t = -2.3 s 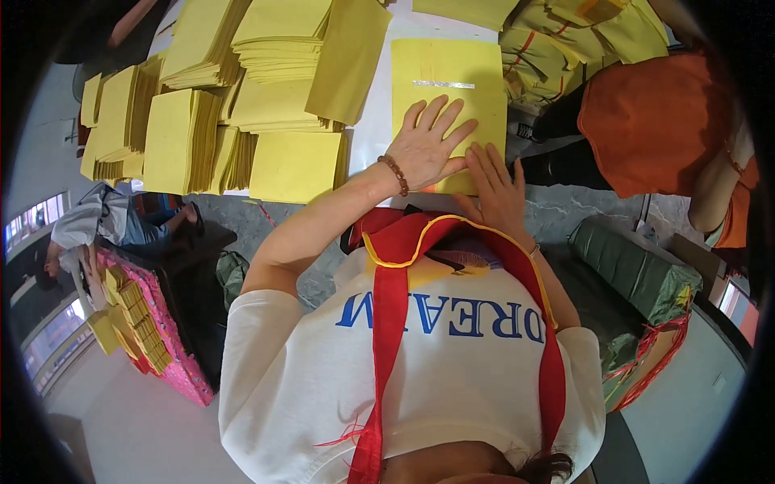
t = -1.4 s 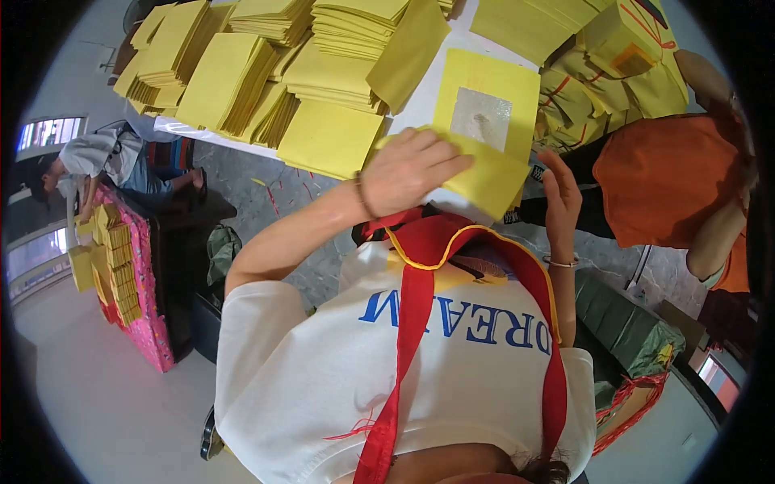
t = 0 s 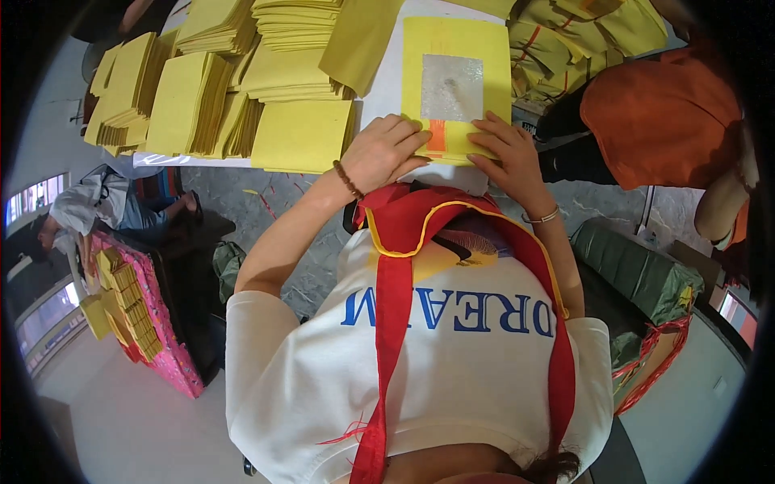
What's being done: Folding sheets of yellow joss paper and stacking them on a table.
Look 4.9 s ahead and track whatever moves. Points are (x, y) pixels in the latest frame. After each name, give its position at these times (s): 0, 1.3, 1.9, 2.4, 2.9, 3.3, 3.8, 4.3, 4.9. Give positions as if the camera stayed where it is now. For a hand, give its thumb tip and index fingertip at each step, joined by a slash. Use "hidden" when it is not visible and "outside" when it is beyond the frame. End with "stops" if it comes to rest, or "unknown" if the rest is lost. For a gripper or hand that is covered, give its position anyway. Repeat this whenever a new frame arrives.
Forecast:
yellow joss paper with silver foil: (455, 91) (456, 78) (461, 91) (457, 83) (456, 84) (457, 83) (457, 87) (459, 88) (466, 125)
left hand: (419, 158)/(426, 136) (410, 114)/(423, 92) (410, 128)/(406, 121) (414, 105)/(406, 112) (415, 110)/(407, 107) (421, 107)/(403, 72) (476, 127)/(478, 91) (473, 132)/(479, 96) (431, 137)/(461, 106)
right hand: (474, 159)/(475, 139) (497, 128)/(493, 114) (492, 152)/(491, 136) (499, 120)/(497, 102) (496, 121)/(494, 108) (496, 121)/(495, 108) (496, 122)/(494, 108) (474, 166)/(476, 135) (528, 145)/(521, 127)

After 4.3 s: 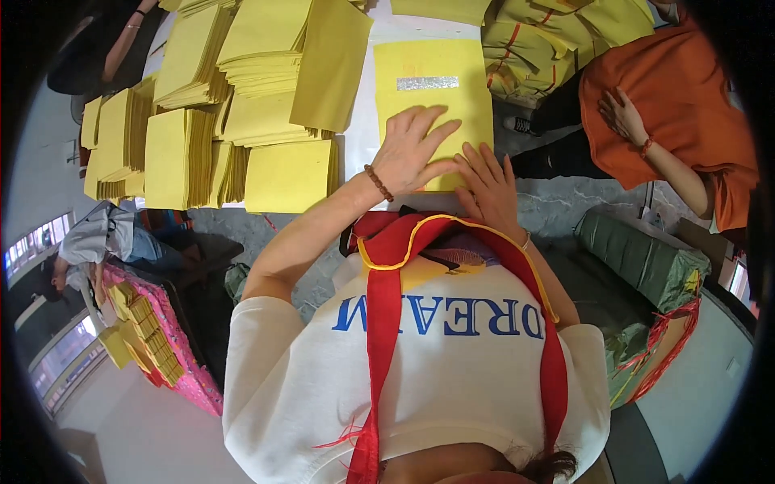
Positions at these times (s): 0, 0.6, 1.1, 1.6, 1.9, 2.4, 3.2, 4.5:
yellow joss paper with silver foil: (434, 116) (440, 162) (291, 179) (298, 179) (291, 179) stops
left hand: (453, 158)/(455, 120) (408, 174)/(434, 141) (285, 198)/(298, 171) (294, 213)/(308, 179) (305, 216)/(307, 175) (401, 186)/(404, 170) (400, 158)/(393, 157) (398, 154)/(400, 129)
right hand: (459, 189)/(458, 158) (511, 163)/(502, 144) (498, 150)/(491, 137) (482, 163)/(482, 146) (473, 171)/(477, 152) (470, 175)/(472, 154) (470, 184)/(470, 163) (478, 155)/(476, 143)

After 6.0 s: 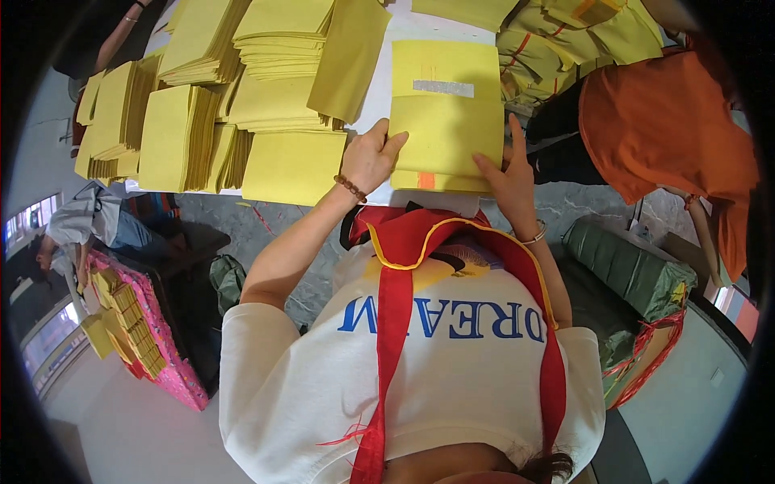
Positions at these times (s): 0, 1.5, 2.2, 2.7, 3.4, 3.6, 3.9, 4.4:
yellow joss paper with silver foil: (447, 111) (446, 114) (445, 117) (355, 185) (296, 168) stops
left hand: (403, 135)/(390, 140) (461, 156)/(468, 121) (443, 165)/(458, 138) (329, 197)/(351, 166) (289, 198)/(296, 163) (283, 199)/(297, 156) (351, 196)/(359, 173) (415, 165)/(417, 154)
right hand: (478, 157)/(500, 123) (473, 169)/(492, 134) (476, 183)/(480, 154) (515, 167)/(509, 153) (476, 175)/(477, 154) (463, 187)/(464, 161) (463, 185)/(464, 163) (467, 178)/(469, 157)

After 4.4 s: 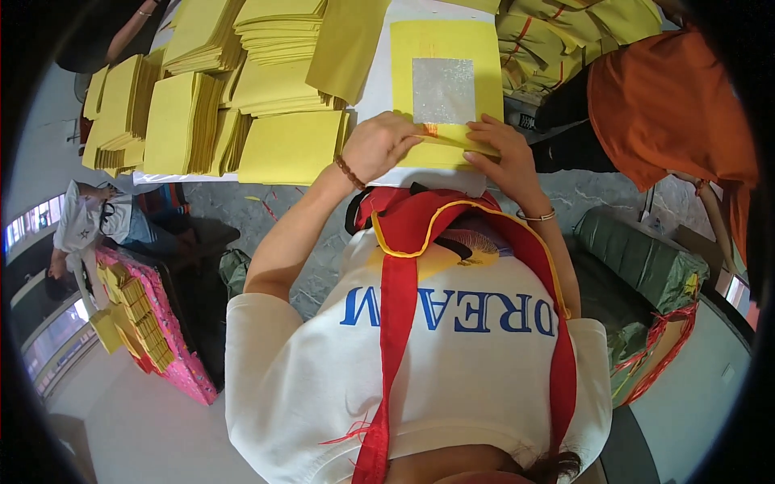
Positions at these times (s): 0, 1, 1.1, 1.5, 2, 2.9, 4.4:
left hand: (418, 142)/(420, 132) (405, 136)/(407, 133) (405, 137)/(408, 134) (418, 147)/(436, 130) (418, 164)/(437, 141) (413, 144)/(415, 141) (414, 131)/(413, 115)
right hand: (471, 156)/(474, 135) (490, 140)/(493, 112) (490, 141)/(493, 112) (492, 142)/(494, 112) (490, 135)/(493, 113) (502, 138)/(494, 113) (488, 134)/(493, 116)

